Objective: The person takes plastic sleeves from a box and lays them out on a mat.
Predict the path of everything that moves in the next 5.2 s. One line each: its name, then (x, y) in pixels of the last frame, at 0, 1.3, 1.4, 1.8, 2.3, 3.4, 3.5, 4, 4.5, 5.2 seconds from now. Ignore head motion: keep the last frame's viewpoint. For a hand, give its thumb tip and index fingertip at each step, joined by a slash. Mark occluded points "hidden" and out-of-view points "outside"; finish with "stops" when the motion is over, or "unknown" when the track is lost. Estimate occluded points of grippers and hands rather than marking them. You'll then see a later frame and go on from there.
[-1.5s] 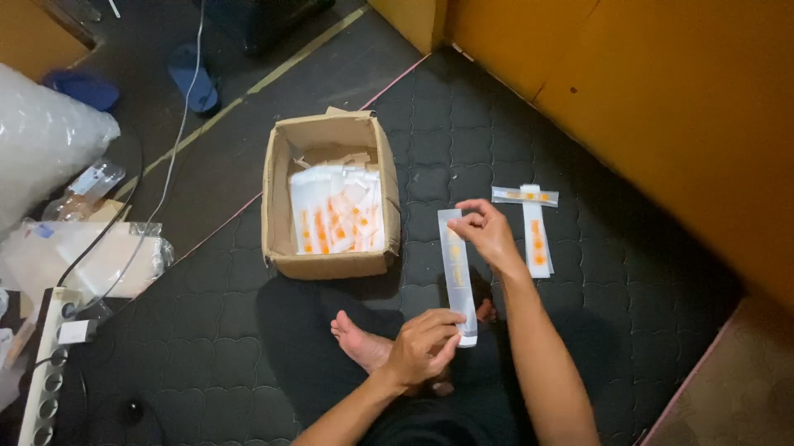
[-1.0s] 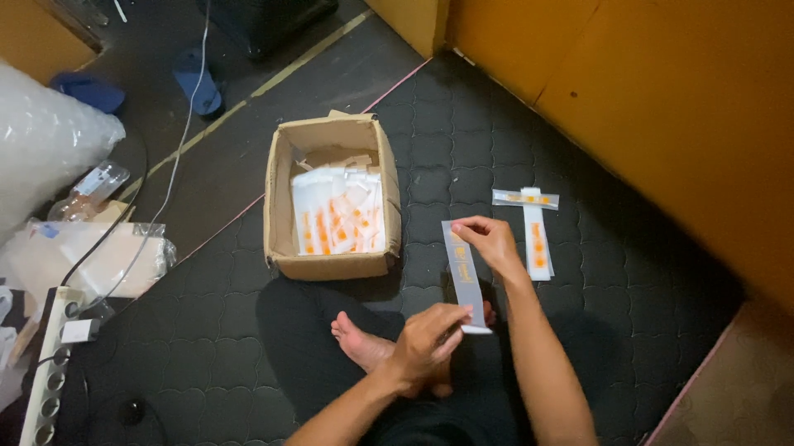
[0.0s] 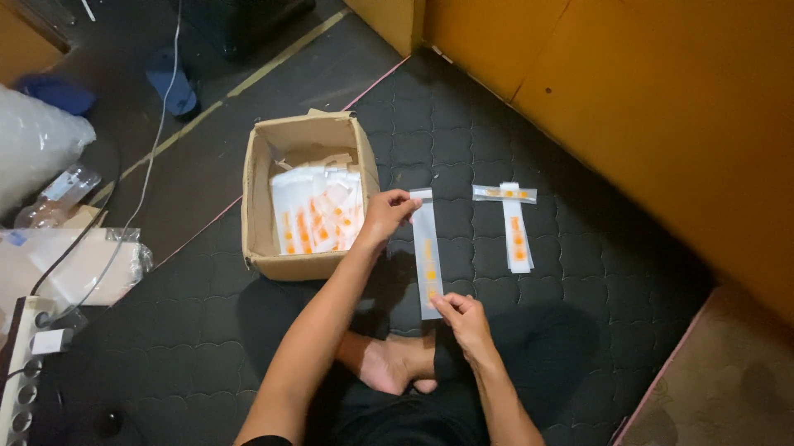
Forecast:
clear plastic sleeve with orange print: (427, 255) (423, 242) (423, 240) (423, 237) (434, 238) (473, 220) (477, 221) (489, 221) (517, 218) (517, 225)
narrow clear packet with orange print: (505, 193) (505, 193) (505, 193) (505, 193) (505, 193) (505, 193) (509, 189) (503, 191) (520, 174) (522, 178)
left hand: (416, 205)/(416, 203) (422, 208)/(423, 205) (423, 204)/(423, 201) (415, 187)/(414, 185) (426, 217)/(406, 186) (473, 228)/(465, 191) (476, 230)/(467, 191) (491, 230)/(479, 192) (519, 228)/(508, 192) (508, 229)/(513, 205)
right hand: (434, 299)/(433, 311) (425, 219)/(424, 222) (423, 223)/(423, 226) (425, 291)/(423, 288) (439, 285)/(437, 283) (531, 205)/(536, 192) (531, 203)/(531, 189) (525, 198)/(521, 189) (537, 194)/(539, 180) (539, 195)/(539, 181)

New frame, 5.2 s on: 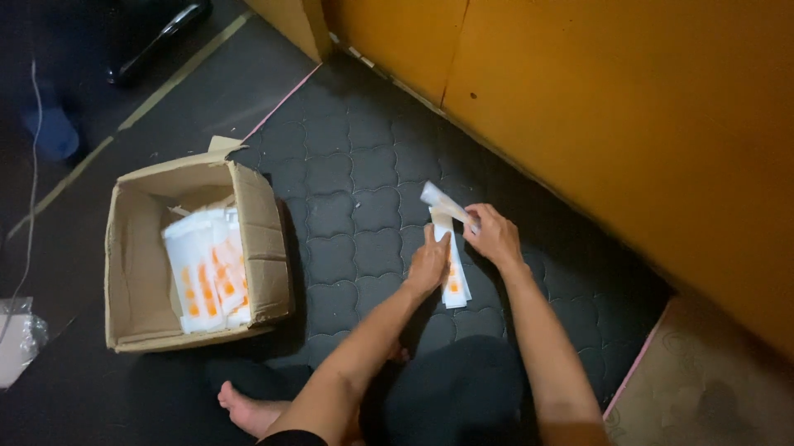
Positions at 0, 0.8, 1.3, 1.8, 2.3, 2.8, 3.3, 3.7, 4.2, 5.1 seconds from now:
narrow clear packet with orange print: (450, 207) (424, 217) (425, 217) stops
clear plastic sleeve with orange print: hidden hidden hidden hidden hidden (250, 251) (223, 252) (308, 326) (314, 360) (312, 342)
left hand: (441, 263)/(445, 235) (446, 261)/(448, 242) (431, 264)/(437, 261) (174, 254)/(183, 250) (246, 274)/(246, 268) (248, 261)/(250, 266) (224, 256)/(235, 261) (298, 323)/(307, 334) (307, 310)/(316, 312) (285, 300)/(289, 301)
right hand: (467, 227)/(468, 210) (446, 219)/(445, 215) (430, 219)/(433, 203) (219, 249)/(210, 226) (278, 261)/(291, 244) (250, 252)/(262, 251) (221, 276)/(225, 269) (314, 360)/(303, 358) (317, 416)/(306, 410) (344, 387)/(334, 384)

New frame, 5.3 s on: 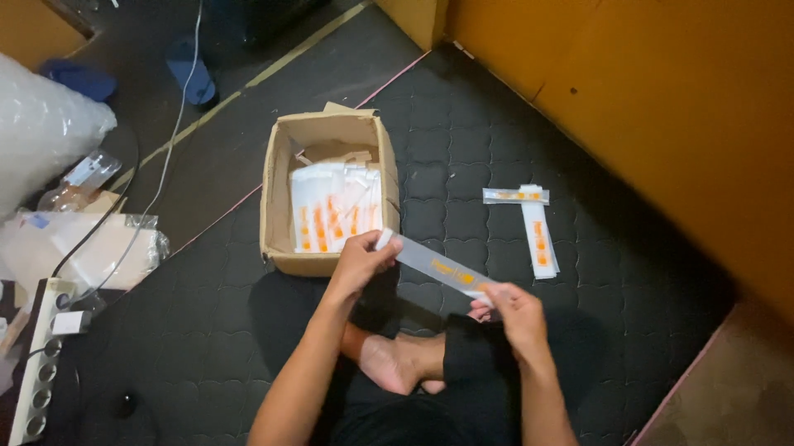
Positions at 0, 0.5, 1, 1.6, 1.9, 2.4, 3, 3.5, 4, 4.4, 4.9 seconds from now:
clear plastic sleeve with orange print: (440, 268) (446, 270) (443, 275) (443, 275) (444, 276) (445, 268) (449, 270) (459, 276) (448, 272) stops
left hand: (399, 244)/(397, 247) (388, 262)/(384, 274) (388, 266)/(380, 286) (384, 266)/(387, 281) (371, 261)/(393, 261) (391, 265)/(381, 238) (387, 263)/(387, 260) (399, 268)/(399, 266) (385, 264)/(387, 262) (390, 266)/(392, 263) (419, 329)/(421, 323)
right hand: (492, 290)/(483, 288) (502, 270)/(499, 268) (506, 276)/(500, 275) (507, 278)/(502, 278) (523, 272)/(507, 270) (503, 278)/(509, 266) (513, 274)/(520, 261) (401, 274)/(402, 275) (506, 274)/(506, 275) (512, 276)/(512, 274) (481, 215)/(483, 214)

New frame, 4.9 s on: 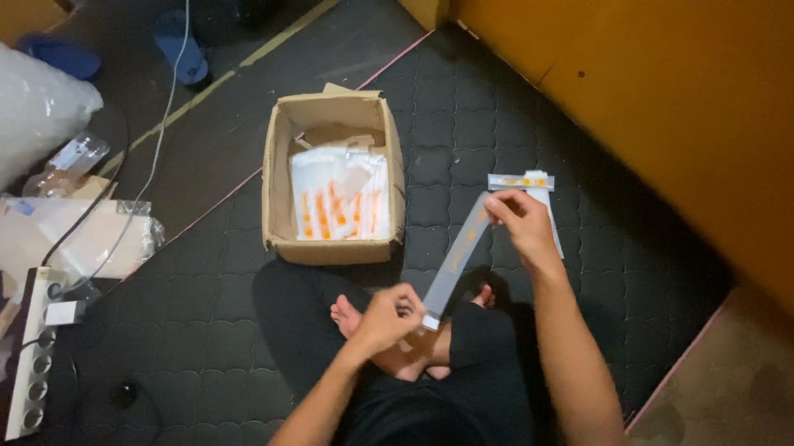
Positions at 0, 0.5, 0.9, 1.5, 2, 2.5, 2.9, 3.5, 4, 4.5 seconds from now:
clear plastic sleeve with orange print: (458, 259) (447, 263) (447, 263) (449, 262) (449, 262) (451, 270) (450, 261) (431, 253) stops
left hand: (422, 317)/(424, 311) (437, 326)/(433, 323) (433, 329)/(431, 324) (444, 328)/(442, 323) (444, 333)/(452, 316) (438, 339)/(458, 324) (441, 301)/(454, 293) (433, 200)/(437, 194) (434, 204)/(430, 180) (432, 204)/(433, 186)
right hand: (485, 200)/(487, 199) (446, 204)/(447, 201) (450, 205)/(450, 201) (449, 200)/(446, 195) (451, 202)/(451, 196) (447, 204)/(446, 199) (453, 227)/(445, 231) (432, 312)/(423, 318) (434, 320)/(426, 326) (433, 319)/(426, 326)

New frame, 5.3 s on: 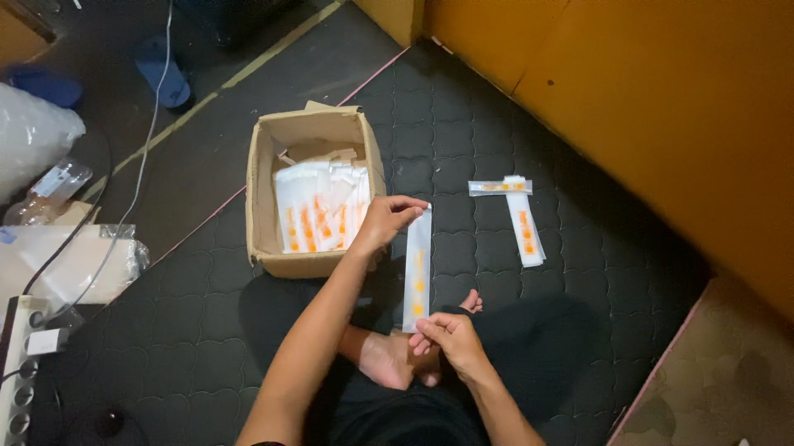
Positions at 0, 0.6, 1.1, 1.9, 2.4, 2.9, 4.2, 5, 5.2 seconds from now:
clear plastic sleeve with orange print: (418, 268) (422, 260) (431, 266) (433, 271) (431, 273) (411, 292) (420, 255) (442, 246) (465, 233)
left hand: (419, 212)/(427, 207) (378, 230)/(374, 210) (372, 265)/(368, 259) (380, 273)/(378, 266) (373, 273)/(372, 266) (375, 282)/(376, 276) (419, 224)/(418, 224) (438, 216)/(436, 218) (453, 195)/(451, 195)
right hand: (422, 325)/(415, 333) (477, 290)/(471, 290) (486, 261)/(484, 261) (430, 267)/(428, 266) (482, 265)/(481, 266) (424, 289)/(423, 266) (424, 310)/(420, 303) (449, 295)/(445, 295) (474, 284)/(472, 277)

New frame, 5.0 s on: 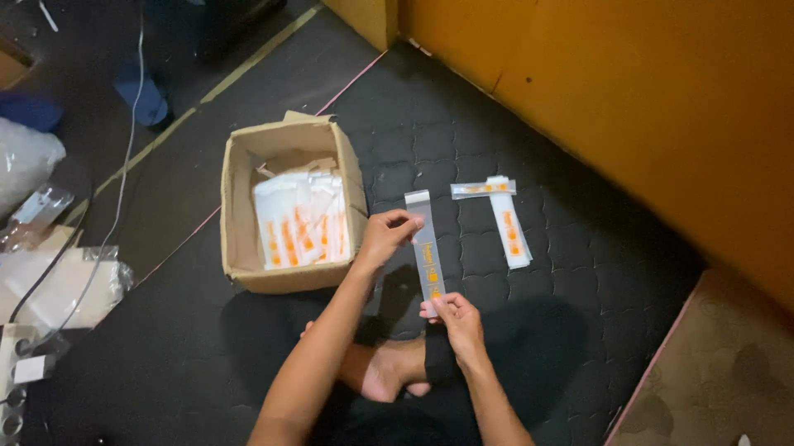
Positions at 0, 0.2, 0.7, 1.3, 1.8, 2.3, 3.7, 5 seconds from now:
narrow clear packet with orange print: (484, 190) (484, 190) (484, 190) (481, 184) (480, 165) (492, 184) (470, 191) (470, 191)
clear plastic sleeve with orange print: (426, 253) (448, 239) (490, 219) (514, 206) (510, 210) (512, 207) (494, 217) (494, 217)
clear plastic sleeve with orange print: hidden hidden hidden hidden hidden hidden (312, 224) (295, 203)
left hand: (421, 222)/(419, 224) (437, 200)/(435, 200) (486, 180)/(485, 176) (473, 185)/(473, 178) (473, 179)/(469, 170) (481, 184)/(479, 181) (311, 203)/(310, 189) (293, 188)/(297, 186)
right hand: (436, 301)/(433, 301) (462, 289)/(460, 281) (495, 220)/(494, 217) (519, 211)/(519, 206) (513, 202)/(515, 204) (513, 201)/(518, 198) (320, 205)/(315, 187) (309, 219)/(318, 201)

